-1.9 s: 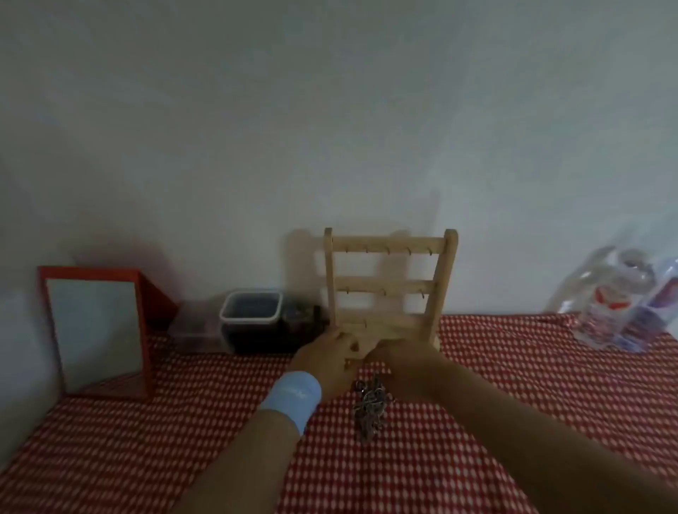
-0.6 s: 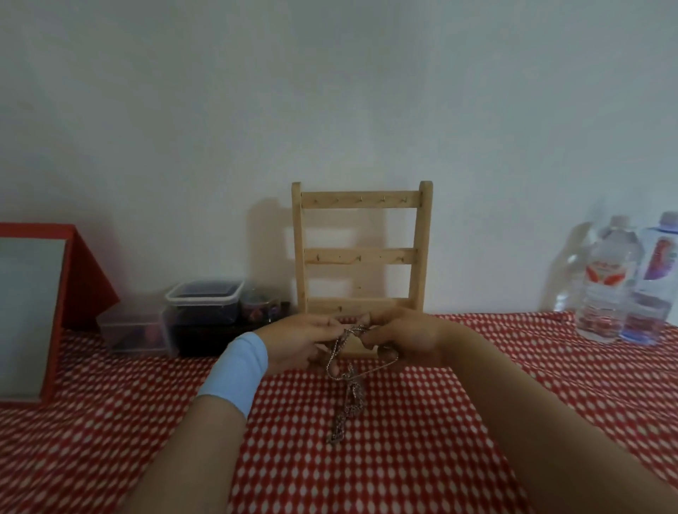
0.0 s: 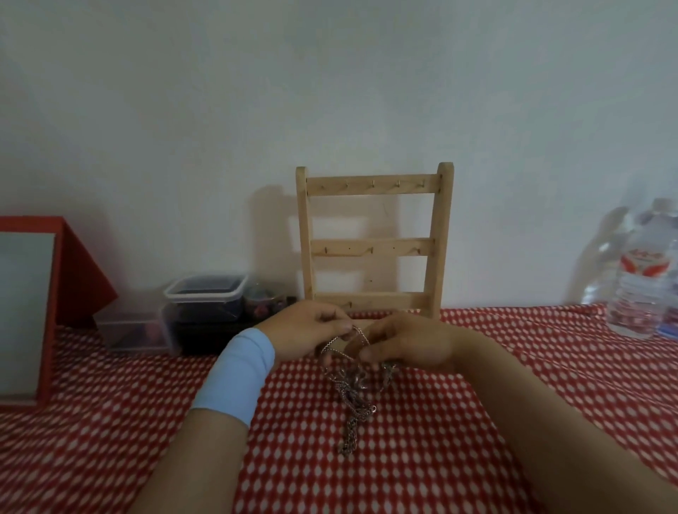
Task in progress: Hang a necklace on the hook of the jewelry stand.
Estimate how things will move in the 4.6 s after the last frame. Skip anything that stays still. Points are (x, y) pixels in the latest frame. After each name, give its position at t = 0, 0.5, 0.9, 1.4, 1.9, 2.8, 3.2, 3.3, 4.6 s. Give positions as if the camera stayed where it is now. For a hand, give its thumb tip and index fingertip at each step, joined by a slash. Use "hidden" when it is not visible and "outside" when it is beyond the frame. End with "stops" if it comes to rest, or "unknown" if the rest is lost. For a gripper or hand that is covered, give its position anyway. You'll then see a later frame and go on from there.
thin metal chain necklace: (352, 344) (359, 327) (352, 318) (374, 322) (367, 320) (370, 307) (335, 324) (340, 314) (337, 363)
silver chain necklace with leaf pendant: (353, 399) (349, 399) (344, 398) (349, 398) (348, 390) (351, 387) (336, 386) (324, 389) (303, 392)
left hand: (351, 320)/(357, 333) (369, 328)/(353, 332) (346, 312)/(342, 314) (371, 329)/(384, 308) (357, 301)/(360, 304) (362, 324)/(375, 309) (346, 319)/(347, 310) (348, 303)/(352, 297) (330, 366)/(331, 369)
right hand: (359, 358)/(351, 361) (357, 354)/(356, 367) (363, 336)/(344, 339) (362, 299)/(343, 311) (361, 322)/(342, 323) (375, 268)/(370, 258) (399, 301)/(365, 290) (391, 312)/(356, 307) (348, 332)/(350, 358)

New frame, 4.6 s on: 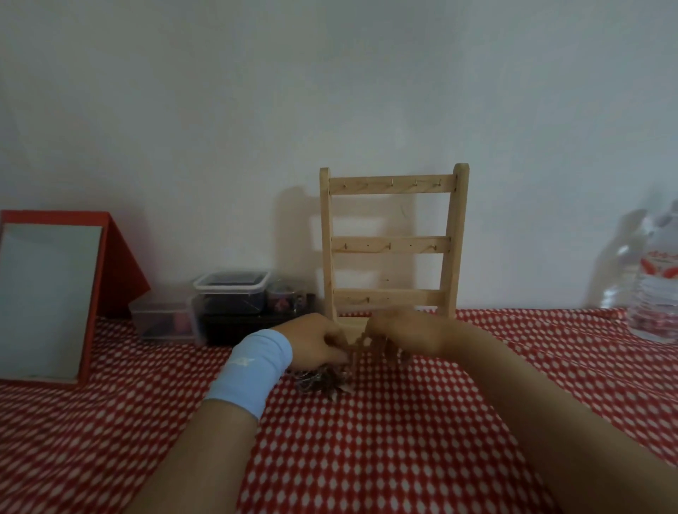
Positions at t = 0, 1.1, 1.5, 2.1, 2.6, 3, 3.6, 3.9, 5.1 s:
thin metal chain necklace: (355, 353) (355, 320) (358, 329) (374, 337) (372, 324) (399, 292) (402, 296) (394, 293) (382, 269)
silver chain necklace with leaf pendant: (322, 379) (319, 365) (317, 374) (315, 388) stops
left hand: (348, 355)/(348, 359) (355, 322)/(359, 311) (358, 325)/(367, 313) (375, 326)/(378, 313) (372, 306)/(384, 319) (386, 287)/(396, 285) (388, 274)/(388, 274) (379, 252)/(379, 268) (366, 231)/(366, 225)
right hand: (365, 324)/(368, 349) (362, 310)/(352, 315) (362, 340)/(355, 339) (372, 302)/(366, 313) (376, 280)/(381, 302) (412, 259)/(412, 295) (401, 282)/(397, 295) (397, 273)/(388, 295) (376, 247)/(377, 256)

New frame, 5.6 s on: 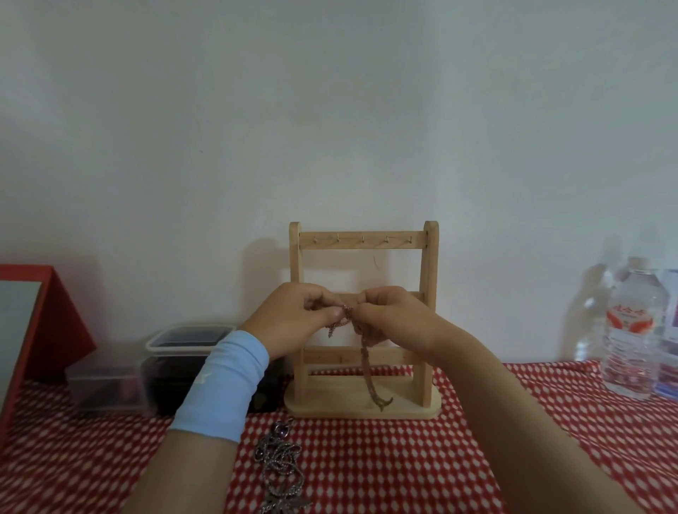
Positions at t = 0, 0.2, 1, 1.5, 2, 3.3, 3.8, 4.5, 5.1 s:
thin metal chain necklace: (360, 337) (348, 336) (355, 326) (350, 328) (345, 322) (339, 326) (339, 330) (334, 300) (339, 324)
left hand: (341, 311)/(347, 309) (340, 306)/(346, 311) (347, 313)/(352, 306) (346, 309)/(349, 303) (335, 288)/(334, 285) (329, 286)/(333, 298) (335, 287)/(344, 295) (315, 286)/(318, 289) (319, 299)/(327, 303)
right hand: (347, 310)/(349, 324) (351, 326)/(352, 332) (351, 284)/(350, 297) (350, 292)/(359, 290) (347, 309)/(340, 305) (340, 296)/(340, 303) (342, 292)/(339, 306) (365, 288)/(349, 306) (357, 288)/(360, 313)

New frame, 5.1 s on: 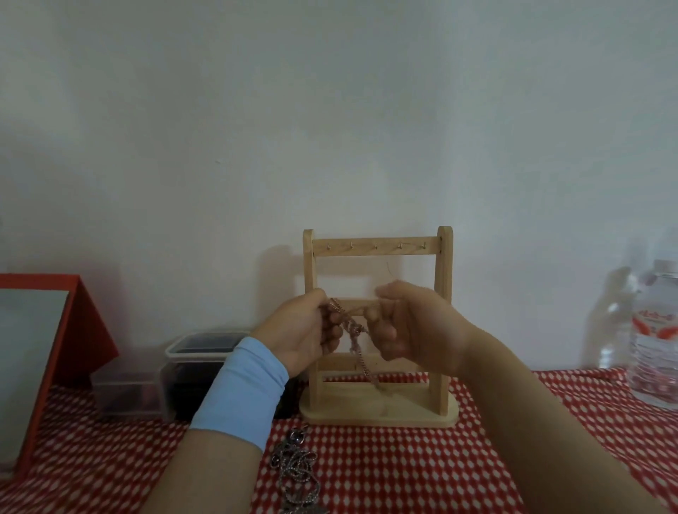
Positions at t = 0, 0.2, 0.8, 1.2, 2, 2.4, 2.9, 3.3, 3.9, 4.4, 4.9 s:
thin metal chain necklace: (354, 331) (357, 328) (372, 346) (360, 338) (361, 335) (353, 324) (355, 323) (352, 341) (346, 330) (353, 327) (355, 327)
left hand: (334, 306)/(341, 310) (338, 307)/(344, 318) (374, 338)/(385, 325) (363, 320)/(362, 321) (354, 306)/(365, 313) (349, 290)/(357, 315) (353, 301)/(363, 310) (356, 325)/(355, 338) (349, 295)/(359, 310) (347, 313)/(348, 333) (357, 302)/(370, 309)
right hand: (371, 295)/(375, 320) (366, 301)/(357, 317) (366, 289)/(354, 296) (366, 319)/(365, 320) (359, 302)/(364, 313) (360, 306)/(363, 323) (359, 297)/(360, 301) (367, 309)/(367, 322) (357, 314)/(344, 314) (376, 314)/(368, 322) (369, 297)/(365, 292)

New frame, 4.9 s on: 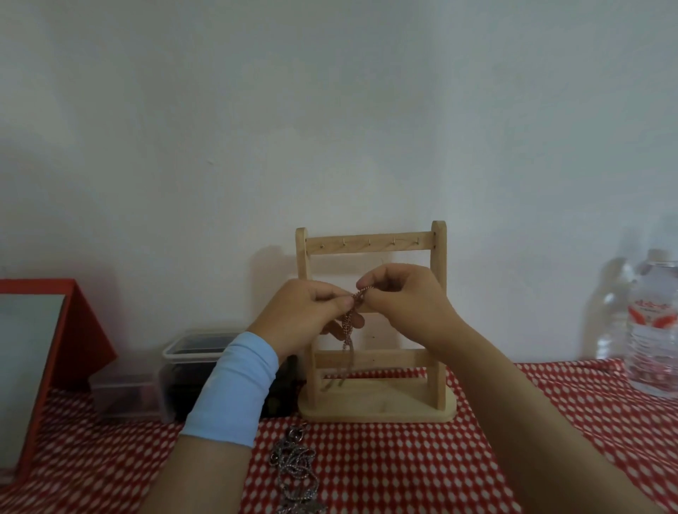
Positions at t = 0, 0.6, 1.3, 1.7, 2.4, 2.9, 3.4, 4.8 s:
thin metal chain necklace: (350, 323) (337, 314) (347, 323) (356, 326) (339, 322) (365, 316) (365, 316) (344, 323)
left hand: (350, 298)/(363, 305) (339, 275)/(335, 289) (336, 281)/(342, 292) (337, 278)/(348, 286) (295, 248)/(299, 265) (308, 273)/(320, 283) (353, 306)/(342, 282) (338, 286)/(351, 309)
right hand: (362, 293)/(358, 288) (368, 279)/(354, 277) (360, 296)/(352, 303) (351, 293)/(358, 307) (353, 322)/(353, 324) (370, 268)/(371, 297) (354, 308)/(357, 291) (348, 298)/(352, 309)

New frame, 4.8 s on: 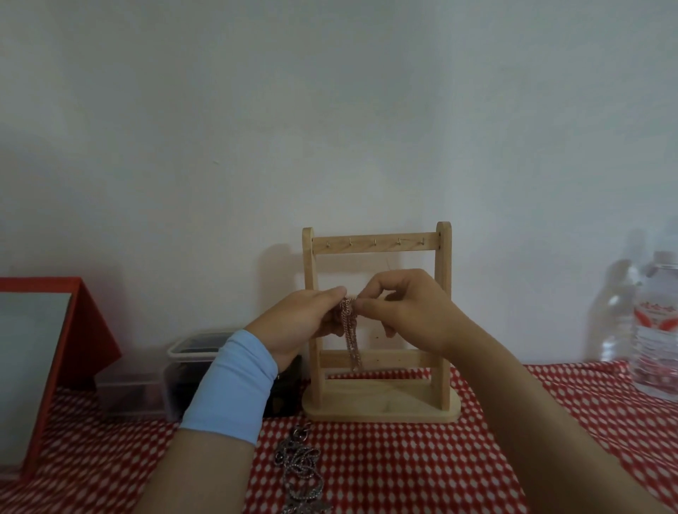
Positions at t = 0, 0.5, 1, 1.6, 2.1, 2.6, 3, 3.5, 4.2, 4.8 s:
thin metal chain necklace: (350, 323) (351, 339) (351, 323) (361, 331) (349, 324) (360, 326) (348, 306) (356, 318) stops
left hand: (343, 287)/(356, 310) (358, 291)/(360, 313) (340, 293)/(333, 285) (351, 299)/(357, 297) (349, 284)/(346, 303) (345, 282)/(337, 318) (336, 276)/(333, 310) (357, 299)/(360, 291) (342, 291)/(355, 288) (339, 289)/(358, 292)
right hand: (354, 299)/(358, 310) (343, 310)/(357, 327) (351, 296)/(338, 295) (356, 304)/(348, 297) (361, 306)/(357, 310) (363, 298)/(357, 320) (361, 301)/(363, 300) (363, 288)/(357, 283) (368, 289)/(363, 301) (364, 310)/(359, 318)

